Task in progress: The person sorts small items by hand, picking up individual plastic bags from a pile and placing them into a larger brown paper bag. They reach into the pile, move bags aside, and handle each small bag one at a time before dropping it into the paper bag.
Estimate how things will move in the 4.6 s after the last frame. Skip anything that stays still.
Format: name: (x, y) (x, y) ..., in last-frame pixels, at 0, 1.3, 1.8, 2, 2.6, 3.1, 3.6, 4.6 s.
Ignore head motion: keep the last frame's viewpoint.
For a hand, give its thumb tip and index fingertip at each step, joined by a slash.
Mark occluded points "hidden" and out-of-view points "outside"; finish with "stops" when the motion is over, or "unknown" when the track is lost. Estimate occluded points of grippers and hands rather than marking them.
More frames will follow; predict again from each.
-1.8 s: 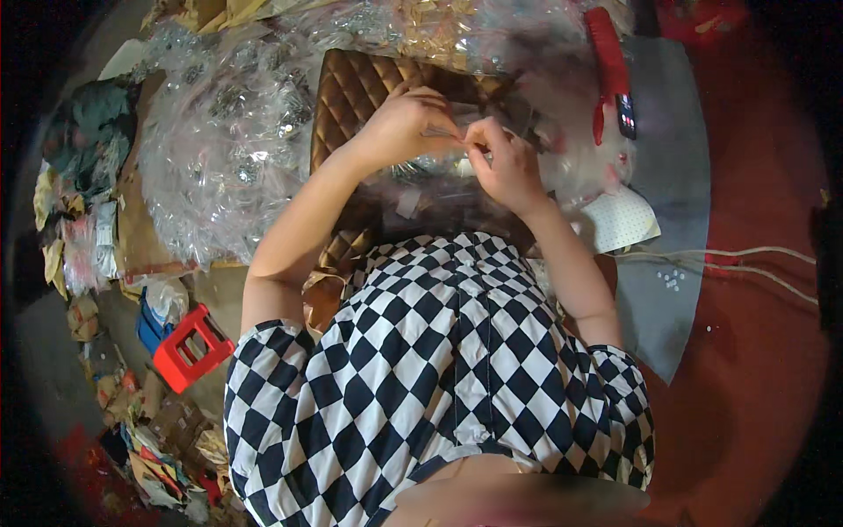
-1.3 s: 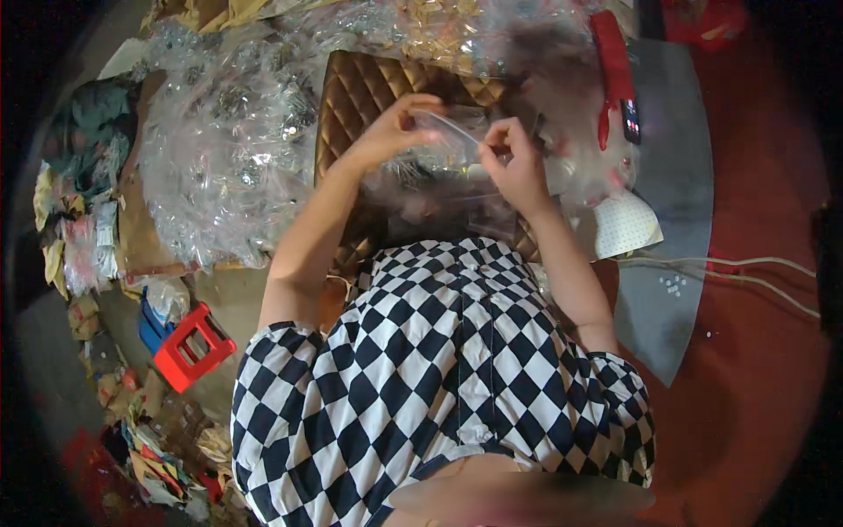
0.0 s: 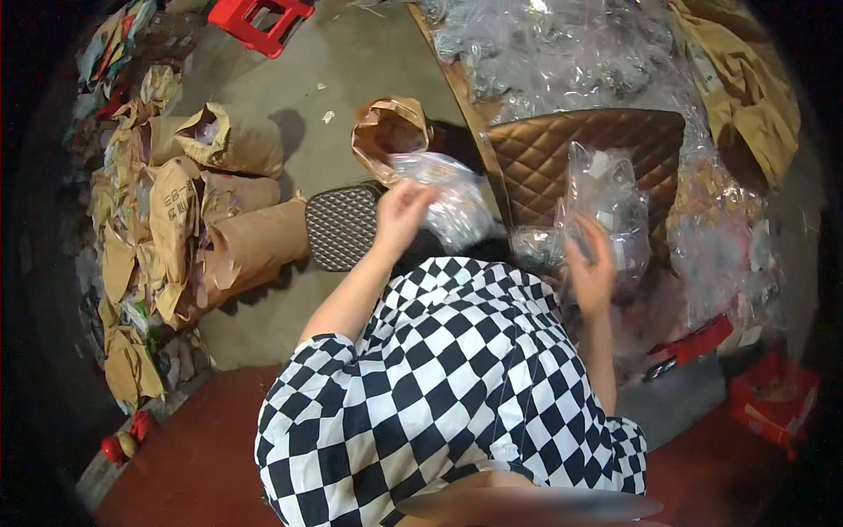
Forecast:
brown paper bag: (391, 136) (391, 136) (391, 136) (391, 136) (392, 124) (419, 90) (552, 83) (552, 83)
clear zip bag of hardware: hidden (519, 139) (374, 160) (373, 154) hidden hidden hidden hidden
clear zip bag of hardware: (606, 204) (538, 209) (611, 257) (636, 297) (686, 334) (404, 129) hidden hidden
left hand: (436, 196)/(435, 194) (473, 124)/(507, 117) (353, 159)/(357, 151) (358, 159)/(351, 151) (354, 192)/(339, 200) (359, 190)/(358, 197) (493, 264)/(540, 253) (664, 242)/(666, 237)
right hand: (576, 244)/(584, 222) (571, 224)/(583, 209) (614, 274)/(624, 249) (650, 299)/(661, 279) (694, 358)/(698, 346) (434, 172)/(434, 149) (584, 358)/(640, 353) (612, 365)/(623, 357)

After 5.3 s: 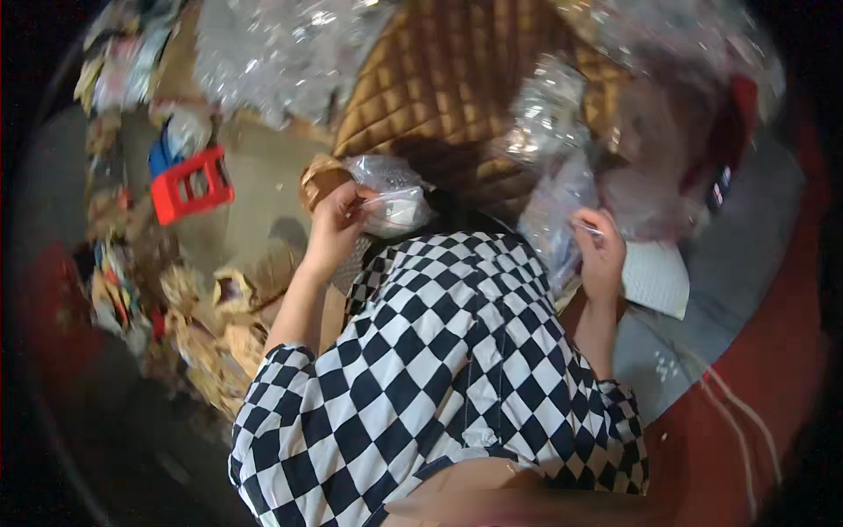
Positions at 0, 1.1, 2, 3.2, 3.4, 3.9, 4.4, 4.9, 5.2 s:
brown paper bag: (324, 182) (324, 182) (324, 182) (324, 182) (324, 182) (386, 115) (375, 89) (393, 76) (383, 68)
clear zip bag of hardware: (558, 217) (342, 153) hidden hidden hidden hidden hidden hidden hidden
bunch of clear hardware bags: (547, 112) (547, 112) (523, 82) (378, 178) (349, 172) hidden hidden hidden hidden
left hand: (372, 205)/(374, 200) (364, 249)/(358, 240) (509, 69)/(495, 50) (400, 190)/(404, 178) (368, 175)/(364, 165) (372, 161)/(353, 173) (333, 159)/(337, 172) (366, 121)/(340, 97) (343, 96)/(343, 94)
right hand: (576, 226)/(576, 217) (369, 167)/(363, 159) (525, 108)/(536, 112) (407, 197)/(415, 188) (419, 181)/(420, 156) (426, 166)/(455, 163) (463, 110)/(470, 124) (464, 121)/(469, 127) (459, 117)/(485, 108)

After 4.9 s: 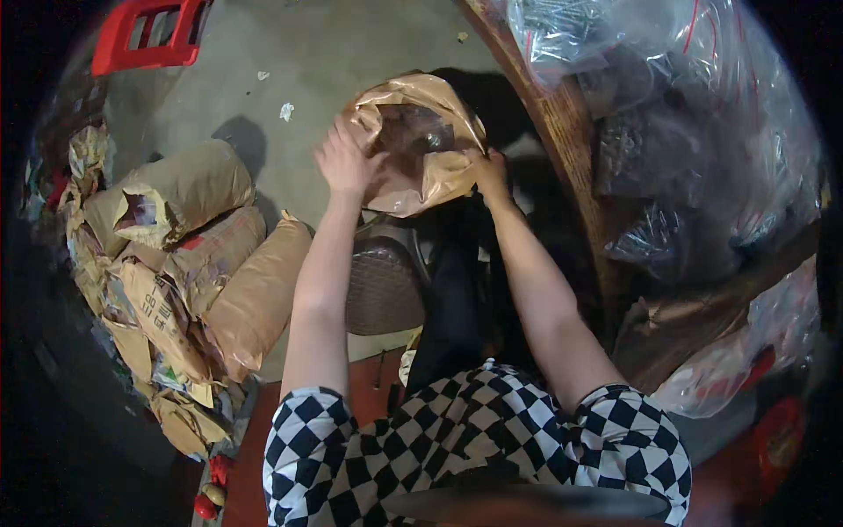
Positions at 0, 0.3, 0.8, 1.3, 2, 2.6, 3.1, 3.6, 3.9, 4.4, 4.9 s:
brown paper bag: (414, 144) (403, 140) (727, 162) stops
small packets of dowels and parts: hidden hidden hidden hidden hidden (727, 101) (738, 75) (747, 46) (703, 183) (661, 202) (663, 155)
left hand: (357, 154)/(327, 129) (328, 125)/(326, 119) (433, 236)/(458, 214) (659, 85)/(684, 71) (677, 103)/(677, 90) (746, 87)/(737, 94) (710, 5)/(711, 2) (760, 66)/(756, 69) (719, 168)/(712, 176) (668, 205)/(676, 204) (668, 143)/(670, 145)
right hand: (460, 153)/(462, 155) (462, 160)/(486, 146) (648, 285)/(676, 277) (516, 191)/(557, 171) (595, 178)/(624, 165) (705, 196)/(715, 199) (715, 223)/(708, 219) (718, 238)/(712, 223) (698, 206)/(692, 186) (643, 229)/(652, 232) (632, 238)/(628, 230)

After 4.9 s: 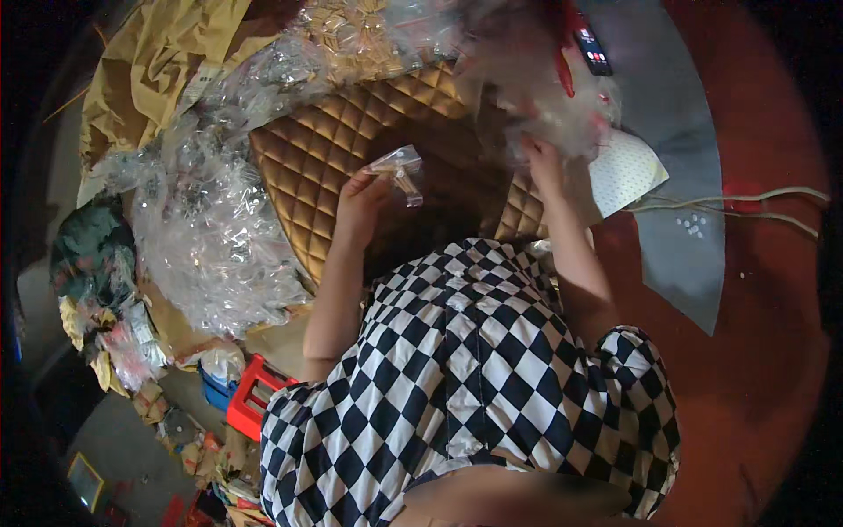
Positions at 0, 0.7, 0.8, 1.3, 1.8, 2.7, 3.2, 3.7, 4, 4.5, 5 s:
small packets of dowels and parts: (399, 175) (434, 162) (422, 145) (462, 168) (469, 137) (495, 167) (474, 139) (439, 97) hidden hidden hidden
clear zip bag with white label: hidden hidden hidden hidden (328, 82) (422, 97) (425, 124) (425, 129) (423, 124) (423, 119) (429, 116)
left hand: (387, 177)/(392, 167) (413, 162)/(409, 151) (423, 162)/(418, 148) (235, 127)/(238, 120) (275, 106)/(262, 119) (419, 119)/(417, 112) (405, 139)/(404, 134) (415, 141)/(431, 136) (428, 152)/(449, 139) (416, 134)/(417, 123) (419, 126)/(428, 111)
right hand: (519, 142)/(518, 140) (453, 150)/(447, 137) (435, 163)/(429, 146) (487, 167)/(481, 157) (491, 150)/(481, 138) (500, 176)/(498, 158) (463, 140)/(441, 122) (458, 89)/(464, 71) (458, 127)/(447, 116) (477, 121)/(469, 111) (463, 127)/(460, 110)

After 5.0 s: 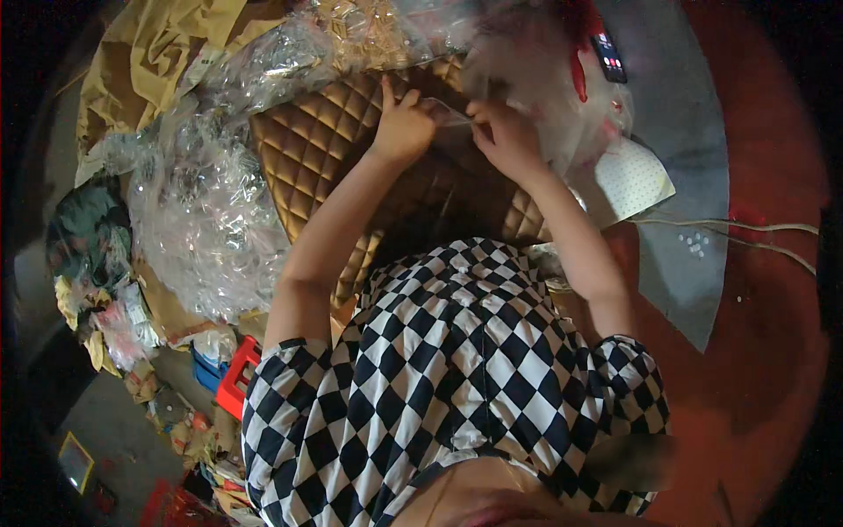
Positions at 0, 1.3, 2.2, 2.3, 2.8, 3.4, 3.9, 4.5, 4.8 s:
clear zip bag with white label: (448, 121) (450, 128) (440, 167) stops
small packets of dowels and parts: hidden hidden hidden hidden (416, 121) (396, 145) (449, 148) (473, 157) (487, 169)
left hand: (427, 124)/(437, 110) (427, 131)/(430, 121) (296, 63)/(290, 48) (348, 84)/(346, 57) (391, 134)/(396, 117) (383, 149)/(392, 128) (439, 160)/(445, 140) (272, 113)/(271, 92) (345, 156)/(350, 130)
right hand: (472, 128)/(470, 112) (476, 135)/(468, 117) (453, 54)/(462, 49) (445, 44)/(447, 42) (520, 30)/(529, 13) (526, 160)/(531, 143) (471, 137)/(454, 125) (486, 149)/(487, 133) (499, 161)/(504, 145)

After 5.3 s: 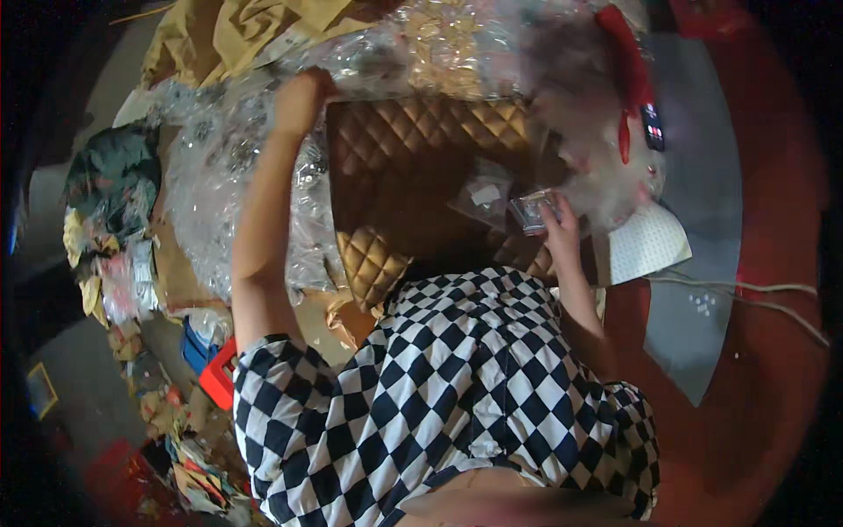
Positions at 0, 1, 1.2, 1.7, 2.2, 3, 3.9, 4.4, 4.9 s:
small packets of dowels and parts: (533, 211) (535, 159) (501, 131) hidden hidden hidden hidden hidden hidden
clear zip bag of hardware: hidden (473, 137) (503, 139) (498, 143) (487, 138) (513, 150) stops
left hand: (326, 86)/(326, 81) (441, 136)/(453, 128) (470, 152)/(491, 147) (474, 165)/(491, 163) (478, 156)/(482, 142) (499, 147)/(499, 136) (388, 84)/(390, 75) (361, 75)/(355, 66) (450, 103)/(452, 90)
right hand: (542, 207)/(547, 194) (545, 165)/(555, 148) (510, 136)/(515, 118) (509, 164)/(502, 154) (510, 147)/(510, 142) (522, 146)/(525, 141) (499, 204)/(498, 196) (486, 100)/(489, 91) (464, 96)/(463, 79)

